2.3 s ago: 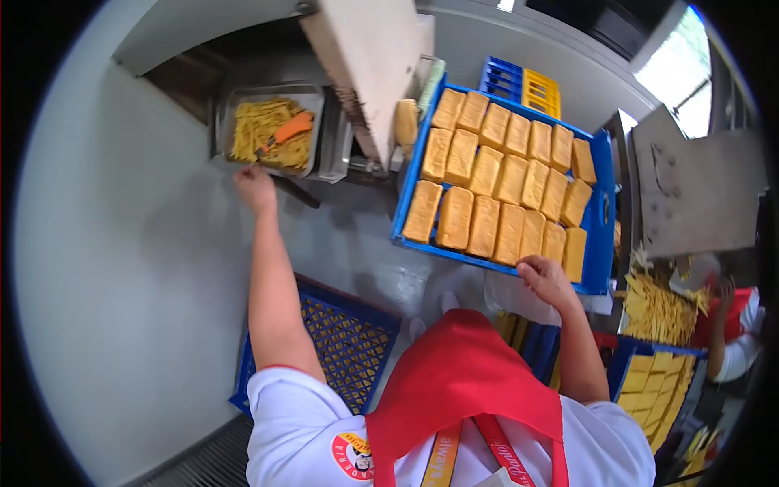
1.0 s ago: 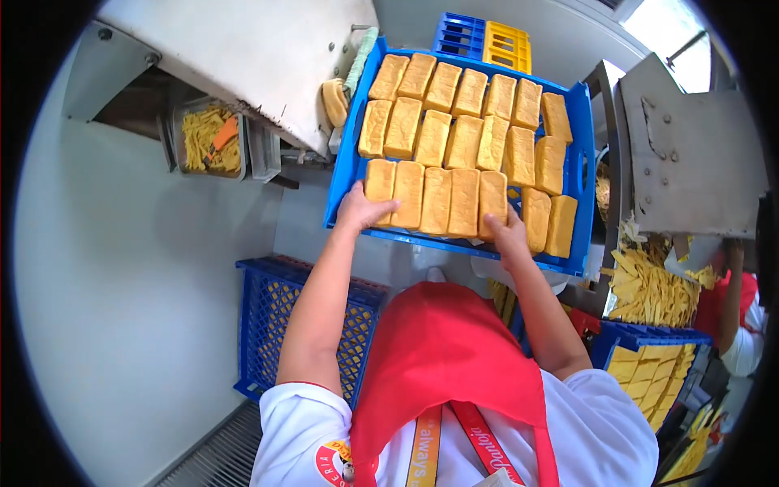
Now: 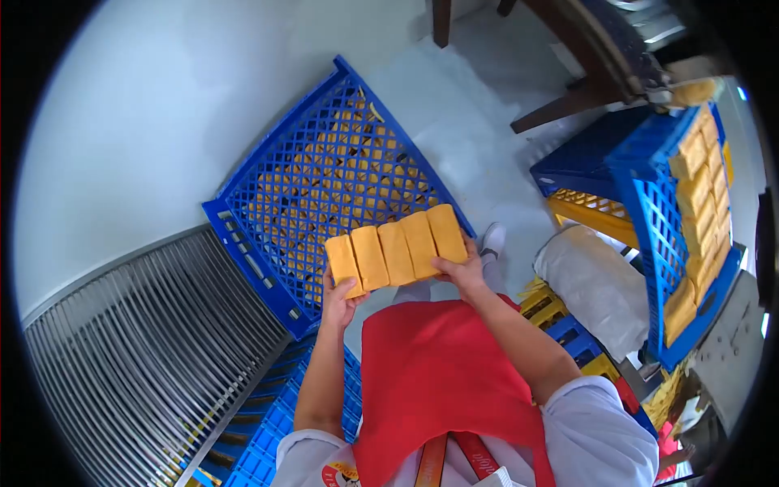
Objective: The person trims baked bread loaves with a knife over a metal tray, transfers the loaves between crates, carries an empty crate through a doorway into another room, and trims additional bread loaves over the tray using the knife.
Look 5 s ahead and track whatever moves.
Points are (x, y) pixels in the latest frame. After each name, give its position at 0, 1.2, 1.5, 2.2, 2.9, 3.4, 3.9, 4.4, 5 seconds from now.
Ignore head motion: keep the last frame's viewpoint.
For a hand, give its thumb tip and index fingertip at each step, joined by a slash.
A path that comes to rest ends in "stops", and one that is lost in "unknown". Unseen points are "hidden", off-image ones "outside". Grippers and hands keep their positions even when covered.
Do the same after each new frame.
row of five bread loaves: (396, 251) (410, 235) stops
row of five bread loaves: (696, 201) (696, 201) (696, 201) (709, 196) (754, 227) (314, 261) (333, 282) stops
left hand: (354, 278)/(336, 259) (577, 247)/(583, 229) (703, 170)/(700, 134) (702, 173)/(684, 132) (749, 220)/(733, 138) (295, 286)/(278, 283) (316, 301)/(307, 300) (320, 304)/(294, 299) (525, 283)/(524, 225)
right hand: (434, 261)/(455, 232) (619, 288)/(615, 285) (706, 264)/(708, 267) (703, 229)/(707, 243) (732, 278)/(744, 274) (349, 267)/(373, 235) (362, 277)/(375, 269) (368, 261)/(359, 231) (605, 279)/(611, 267)

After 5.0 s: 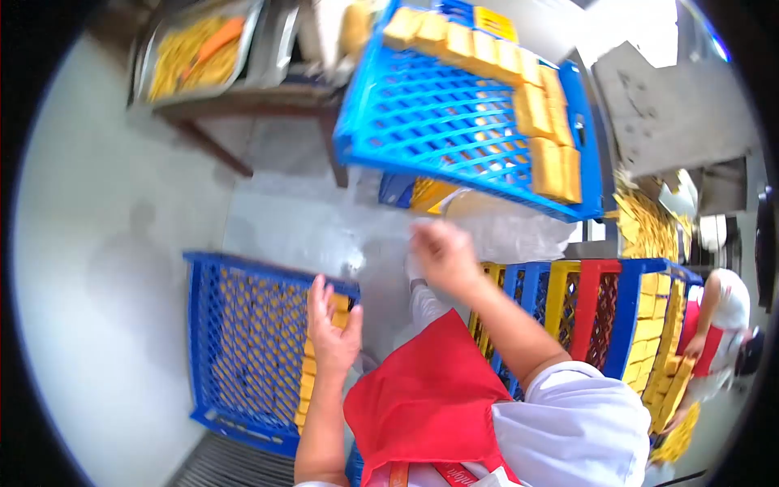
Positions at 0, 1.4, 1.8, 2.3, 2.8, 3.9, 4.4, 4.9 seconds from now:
row of four bread loaves: (548, 140) (492, 113) (487, 113) (349, 107) (261, 348) (283, 317) stops
left hand: (360, 310)/(319, 277) (469, 104)/(426, 60) (460, 101)/(439, 85) (265, 188)/(199, 174) (261, 379)/(250, 384) (416, 123)/(369, 100) (419, 28)/(385, 24) (419, 38)/(389, 34)
right hand: (419, 243)/(415, 230) (535, 116)/(563, 113) (532, 123)/(531, 121) (485, 111)/(484, 81) (272, 318)/(265, 304) (478, 101)/(471, 96) (481, 58)/(492, 63) (482, 57)/(490, 62)

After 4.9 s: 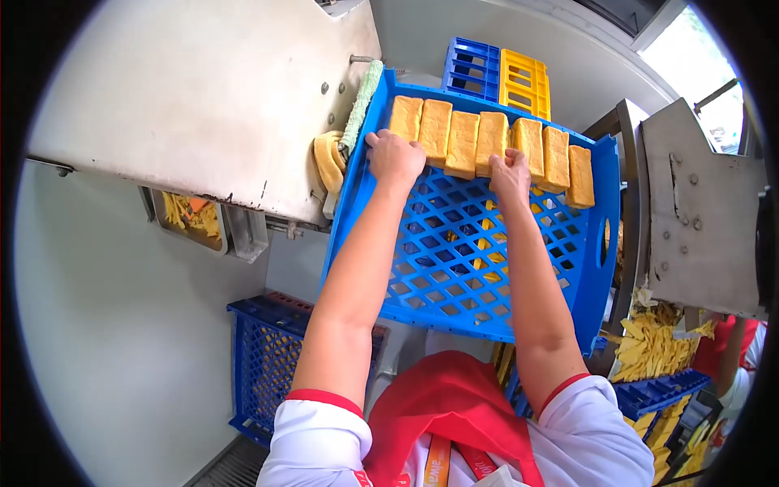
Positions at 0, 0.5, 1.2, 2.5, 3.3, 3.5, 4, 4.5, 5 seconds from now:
row of four bread loaves: (448, 138) (458, 214) (288, 421) (305, 412) (304, 413) (307, 411) (314, 406) stops
row of three bread loaves: (555, 159) (555, 159) (555, 159) (555, 159) (555, 159) (555, 159) (555, 159) (555, 159) (539, 157)
left hand: (412, 145)/(379, 140) (408, 220)/(393, 215) (288, 443)/(282, 437) (325, 420)/(315, 422) (331, 413)/(322, 401) (313, 397)/(295, 392) (323, 405)/(318, 399) (448, 296)/(438, 259) (509, 168)/(499, 151)
right hand: (493, 156)/(506, 154) (507, 224)/(515, 207) (304, 412)/(297, 391) (316, 410)/(315, 410) (381, 317)/(358, 299) (403, 338)/(396, 314) (400, 370)/(410, 370) (594, 193)/(601, 199) (561, 183)/(561, 177)

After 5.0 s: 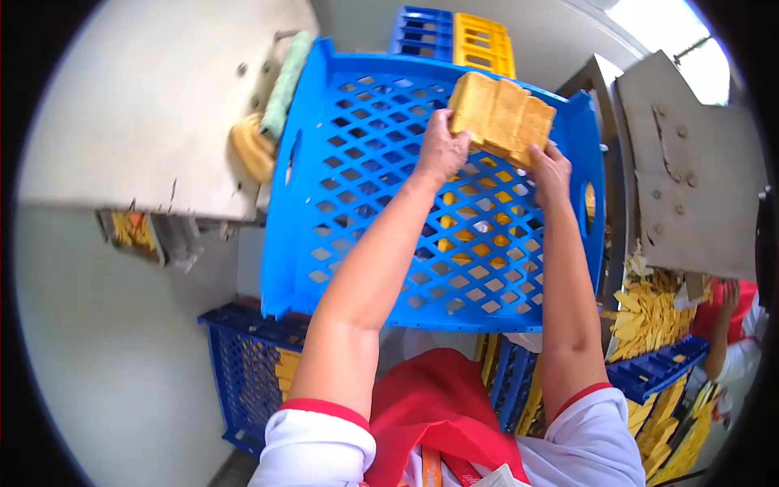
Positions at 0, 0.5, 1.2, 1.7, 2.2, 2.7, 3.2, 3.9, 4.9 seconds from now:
row of three bread loaves: (503, 117) (240, 383) (280, 466) (279, 456) (280, 447) (282, 443) hidden hidden hidden
light blue plastic crate: (432, 201) (432, 201) (432, 201) (432, 201) (432, 201) (432, 201) (432, 201) (533, 270) hidden
left hand: (467, 131)/(454, 113) (264, 430)/(218, 421) (294, 460)/(299, 471) (300, 448)/(300, 455) (302, 442)/(299, 450) (325, 444)/(313, 437) (272, 370)/(244, 332) (281, 335)/(291, 281) unknown
right hand: (530, 144)/(531, 139) (376, 381)/(380, 334) (289, 453)/(286, 439) (283, 381)/(281, 365) (271, 345)/(268, 332) (358, 389)/(360, 377) (606, 293)/(618, 276) (648, 405)/(666, 372) outside

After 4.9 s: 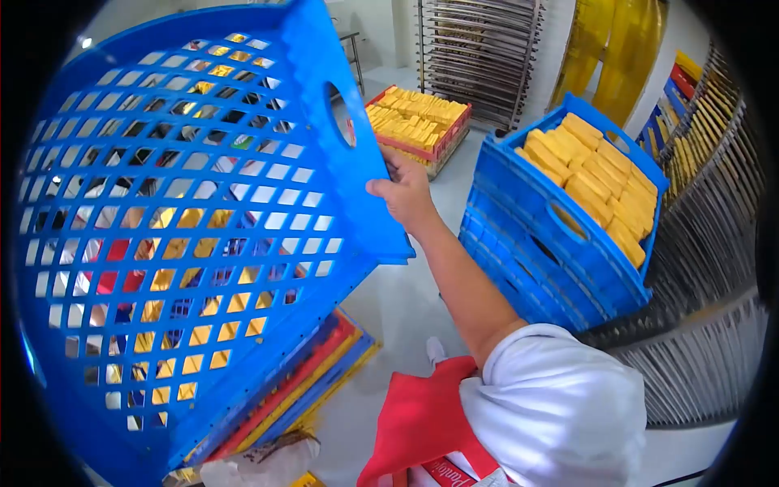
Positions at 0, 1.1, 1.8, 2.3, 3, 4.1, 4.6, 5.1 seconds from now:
light blue plastic crate: (195, 231) (404, 56) (520, 89) (588, 88) (612, 67) (608, 70) (610, 84) (606, 94)
yellow strip curtain: (609, 55) (609, 55) (609, 55) (609, 55) (604, 32) (591, 35) (655, 103) (655, 103)
left hand: (156, 443)/(119, 420) (331, 41)/(340, 37) (462, 69)/(468, 71) (534, 85)/(538, 87) (605, 48)/(602, 45) (581, 38)/(577, 33) (594, 92)/(588, 93) (598, 99)/(596, 100)
right hand: (369, 187)/(359, 149) (475, 108)/(479, 108) (565, 111)/(569, 112) (615, 88)/(619, 88) (618, 69)/(620, 65) (615, 69)/(615, 66) (632, 82)/(629, 79) (622, 92)/(621, 92)

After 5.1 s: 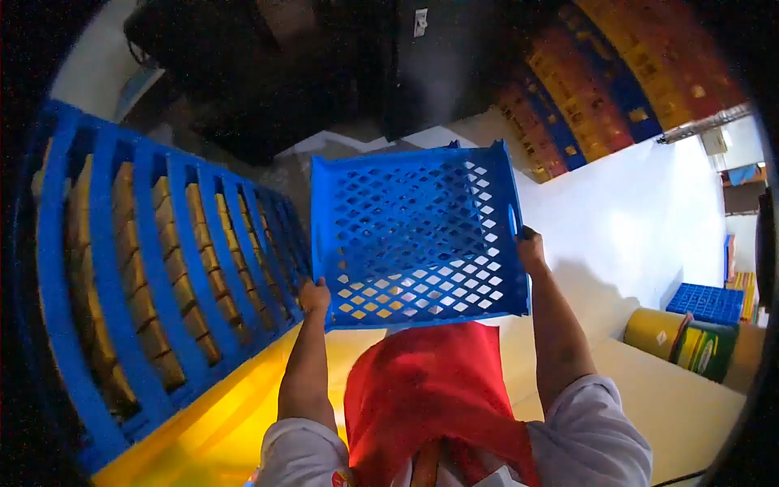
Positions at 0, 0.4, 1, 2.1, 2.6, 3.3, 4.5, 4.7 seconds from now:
light blue plastic crate: (416, 235) (417, 252) (393, 244) hidden hidden hidden hidden hidden
yellow strip curtain: (207, 432) (207, 432) (207, 432) outside hidden outside hidden hidden
left hand: (320, 277)/(309, 279) (337, 306)/(332, 314) (344, 316)/(325, 311) unknown
right hand: (518, 237)/(514, 232) (509, 231)/(506, 235) (485, 212)/(484, 210) unknown

